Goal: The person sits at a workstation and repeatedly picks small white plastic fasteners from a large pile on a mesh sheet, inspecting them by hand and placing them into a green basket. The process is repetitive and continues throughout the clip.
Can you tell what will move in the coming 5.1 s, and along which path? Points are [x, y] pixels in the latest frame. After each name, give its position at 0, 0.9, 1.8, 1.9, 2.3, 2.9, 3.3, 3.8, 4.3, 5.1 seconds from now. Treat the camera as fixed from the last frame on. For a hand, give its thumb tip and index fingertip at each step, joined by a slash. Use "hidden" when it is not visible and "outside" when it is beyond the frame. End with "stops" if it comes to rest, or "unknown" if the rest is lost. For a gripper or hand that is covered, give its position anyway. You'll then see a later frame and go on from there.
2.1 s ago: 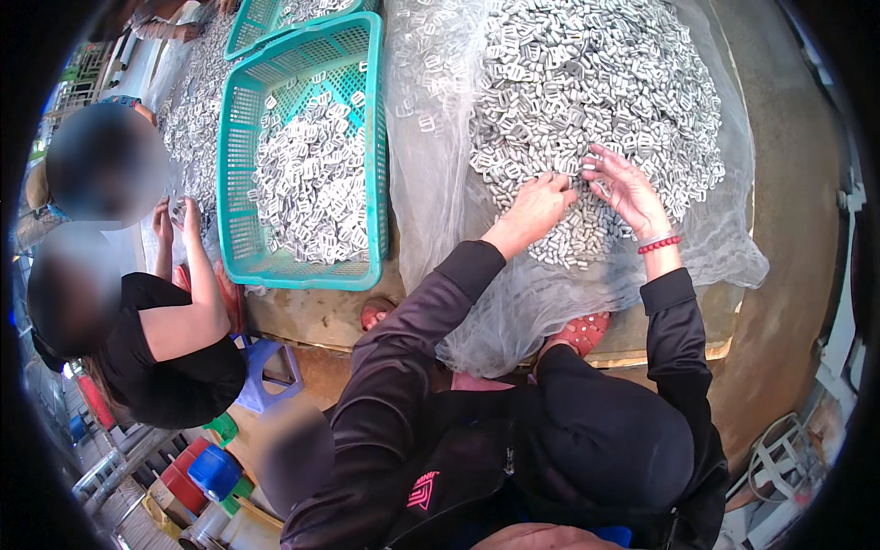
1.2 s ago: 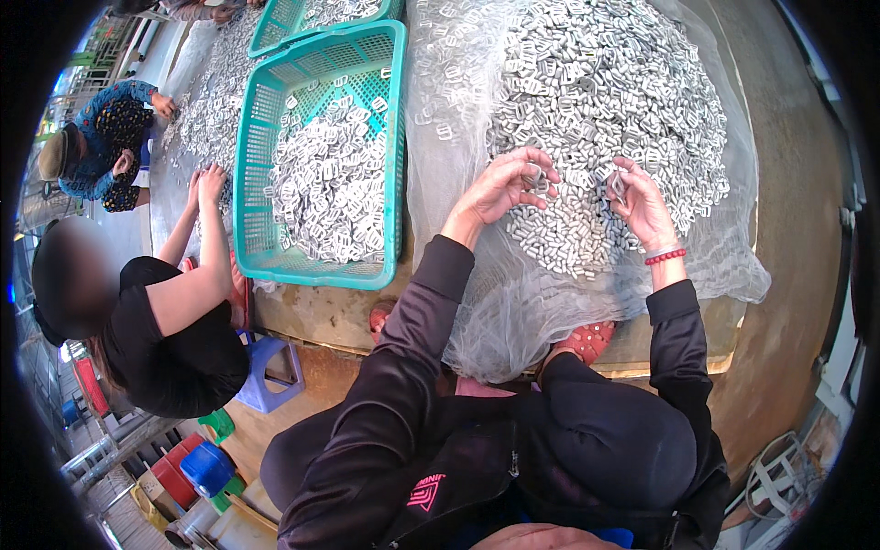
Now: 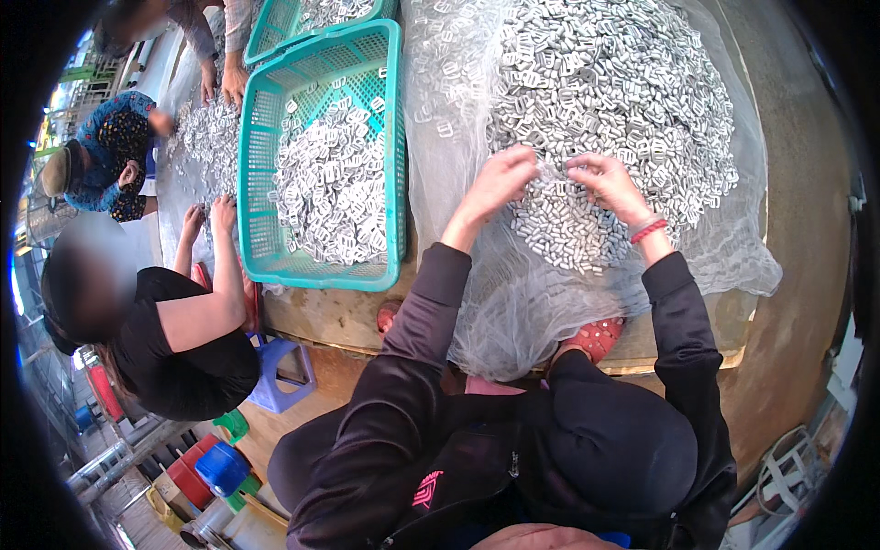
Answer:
handful of white buckles: [542, 170] hidden hidden hidden [538, 205] [528, 179] [521, 163] [514, 204] [525, 184] [540, 154]
handful of white buckles: hidden [628, 165] [581, 201] [580, 200] [622, 182] [640, 157] [638, 168] [636, 182] hidden hidden
left hand: [536, 173]/[533, 175] [528, 199]/[529, 185] [528, 194]/[512, 183] [530, 200]/[516, 189] [564, 201]/[561, 202] [563, 193]/[555, 180] [535, 163]/[533, 169] [532, 191]/[522, 188] [509, 200]/[502, 187] [539, 131]/[550, 121]
right hand: [576, 176]/[573, 167] [635, 141]/[628, 149] [575, 205]/[579, 201] [575, 191]/[585, 200] [623, 159]/[617, 158] [655, 149]/[630, 133] [585, 196]/[582, 182] [633, 156]/[623, 163] [577, 172]/[579, 156] [575, 158]/[567, 161]

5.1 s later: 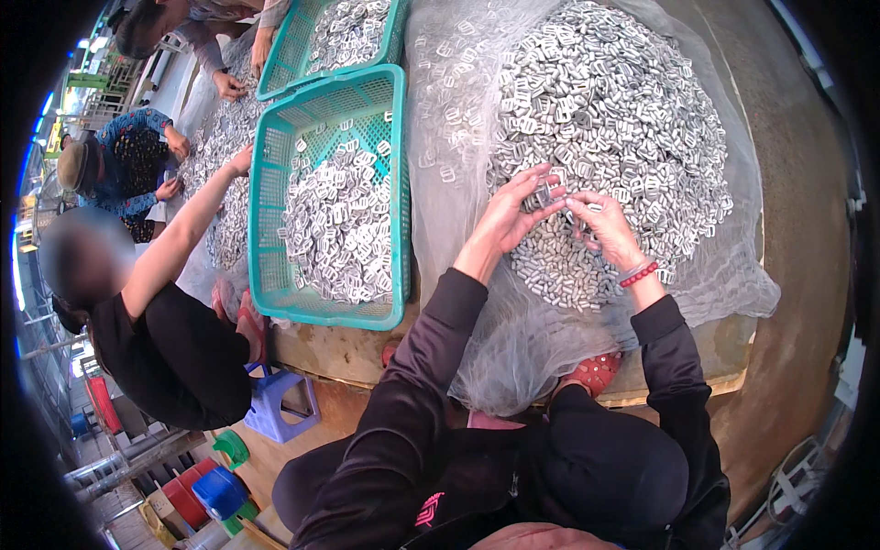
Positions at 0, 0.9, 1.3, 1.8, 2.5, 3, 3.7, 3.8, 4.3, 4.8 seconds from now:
handful of white buckles: [538, 198] [550, 243] [312, 198] hidden hidden hidden hidden hidden hidden hidden
handful of white buckles: hidden hidden hidden hidden [536, 216] [513, 215] [512, 213] [512, 212] [511, 210] [509, 219]
handful of white buckles: hidden hidden hidden hidden hidden hidden hidden [594, 239] [601, 210] [602, 218]
left hand: [536, 176]/[547, 165] [530, 208]/[563, 213] [285, 173]/[300, 161] [554, 215]/[566, 190] [541, 224]/[540, 208] [520, 204]/[520, 201] [555, 234]/[550, 217] [547, 234]/[542, 217] [528, 224]/[524, 215] [526, 218]/[522, 207]
right hand: [571, 201]/[563, 204] [556, 228]/[548, 212] [599, 196]/[591, 179] [583, 229]/[577, 209] [573, 213]/[569, 216] [600, 208]/[586, 191] [580, 274]/[583, 256] [584, 249]/[592, 242] [594, 199]/[586, 196] [567, 223]/[566, 216]

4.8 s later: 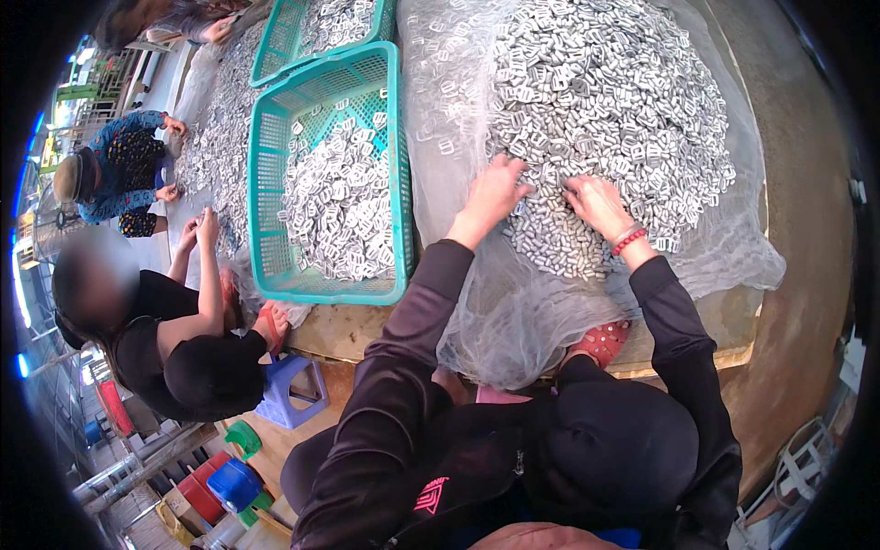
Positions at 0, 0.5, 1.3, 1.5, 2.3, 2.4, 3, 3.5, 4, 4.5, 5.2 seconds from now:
handful of white buckles: [509, 187] [507, 197] [493, 196] [515, 208] [527, 192] [529, 189] [540, 174] [551, 180] [561, 174] [546, 199] hidden
handful of white buckles: [604, 184] [605, 193] [602, 184] [600, 185] [591, 187] [616, 198] [597, 189] [581, 182] [588, 179] hidden hidden
left hand: [527, 188]/[522, 176] [522, 182]/[520, 174] [502, 185]/[507, 183] [515, 212]/[522, 196] [564, 162]/[551, 152] [569, 165]/[555, 160] [563, 170]/[563, 169] [550, 168]/[553, 165] [557, 179]/[546, 156] [514, 162]/[546, 161] [561, 193]/[563, 177]
right hand: [569, 192]/[567, 185] [601, 172]/[592, 180] [589, 177]/[584, 174] [566, 186]/[562, 172] [588, 175]/[587, 194] [611, 177]/[599, 188] [588, 162]/[595, 152] [570, 178]/[565, 175] [577, 175]/[572, 164] [551, 180]/[546, 163] [601, 187]/[588, 157]

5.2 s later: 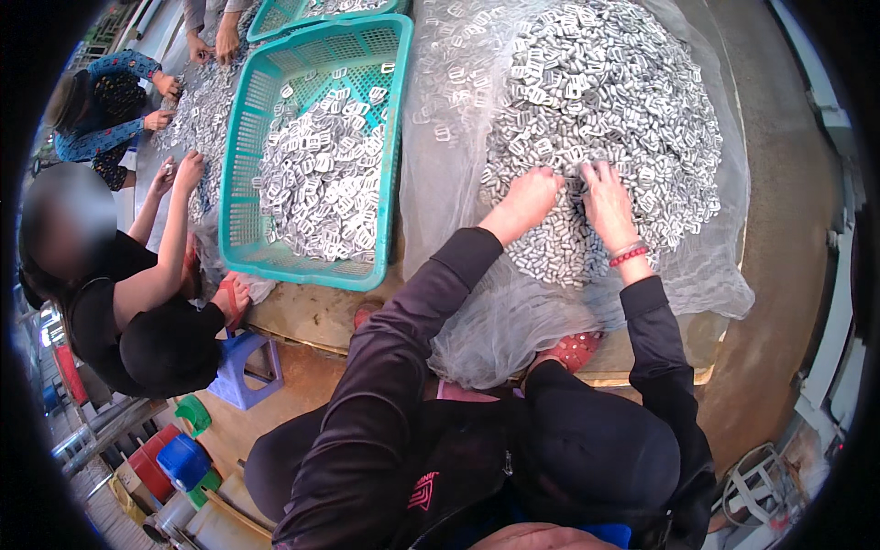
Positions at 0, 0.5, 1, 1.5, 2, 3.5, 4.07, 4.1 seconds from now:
handful of white buckles: hidden hidden hidden [551, 175] [533, 194] hidden hidden hidden
handful of white buckles: hidden [597, 193] [621, 201] [605, 211] [632, 215] [612, 210] hidden hidden
left hand: [551, 199]/[555, 183] [562, 175]/[560, 177] [553, 199]/[545, 192] [568, 160]/[573, 172] [547, 197]/[540, 200] [571, 201]/[563, 190] [556, 186]/[568, 189] [551, 179]/[571, 189]
right hand: [591, 199]/[584, 168] [613, 186]/[598, 187] [618, 205]/[616, 190] [614, 201]/[610, 201] [641, 207]/[628, 177] [609, 203]/[607, 199] stops

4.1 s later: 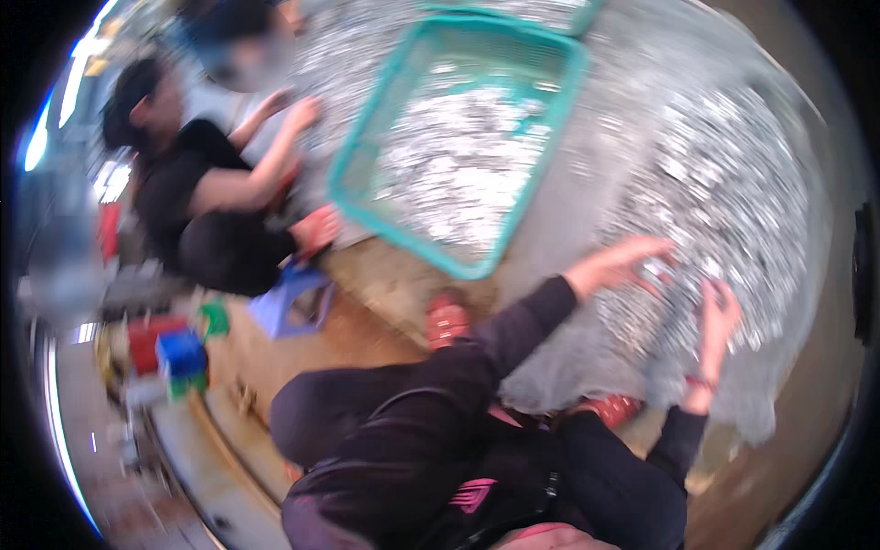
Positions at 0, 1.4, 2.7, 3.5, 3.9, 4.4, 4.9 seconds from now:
handful of white buckles: hidden [648, 234] hidden hidden [623, 248] [618, 256] [614, 263]
handful of white buckles: hidden [732, 290] hidden [683, 286] [690, 296] [698, 308] [706, 320]
left hand: [661, 244]/[673, 260] [659, 234]/[663, 235] [677, 279]/[672, 271] [622, 283]/[616, 255] [635, 236]/[629, 250] [649, 252]/[638, 243] [615, 276]/[619, 258]
right hand: [699, 282]/[699, 283] [732, 301]/[735, 284] [693, 333]/[704, 332] [673, 285]/[689, 284] [668, 284]/[670, 292] [673, 270]/[683, 266] [705, 301]/[706, 301]

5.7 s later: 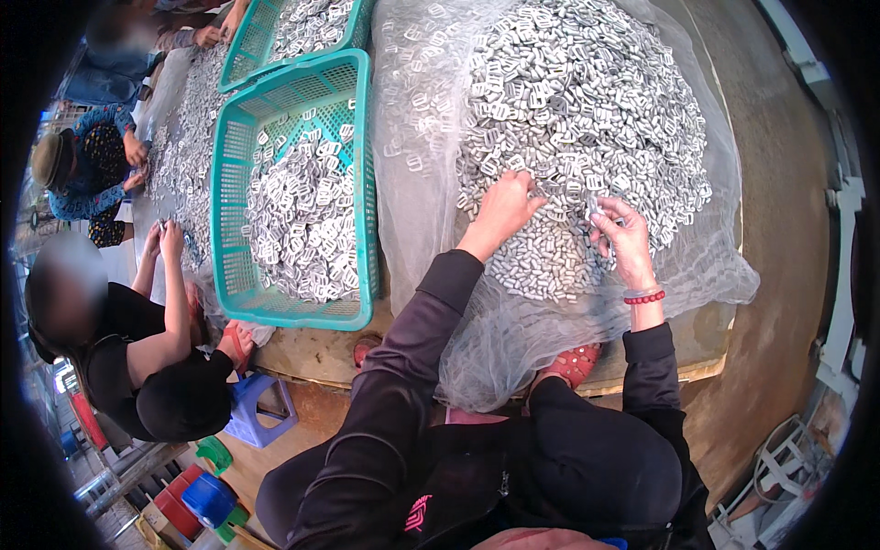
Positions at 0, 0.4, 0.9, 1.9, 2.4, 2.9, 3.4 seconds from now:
handful of white buckles: [526, 189] [531, 212] hidden hidden [521, 202] [529, 186] hidden
handful of white buckles: [600, 210] [600, 215] hidden hidden [615, 221] [583, 215] [599, 214]
left hand: [544, 196]/[530, 187] [543, 211]/[542, 194] [568, 233]/[566, 222] [558, 229]/[553, 216] [519, 166]/[533, 170] [536, 159]/[548, 161] [544, 199]/[531, 192]
right hand: [594, 216]/[593, 202] [600, 211]/[596, 202] [631, 211]/[633, 223] [590, 219]/[598, 211] [618, 219]/[614, 201] [580, 218]/[585, 212] [588, 208]/[586, 191]

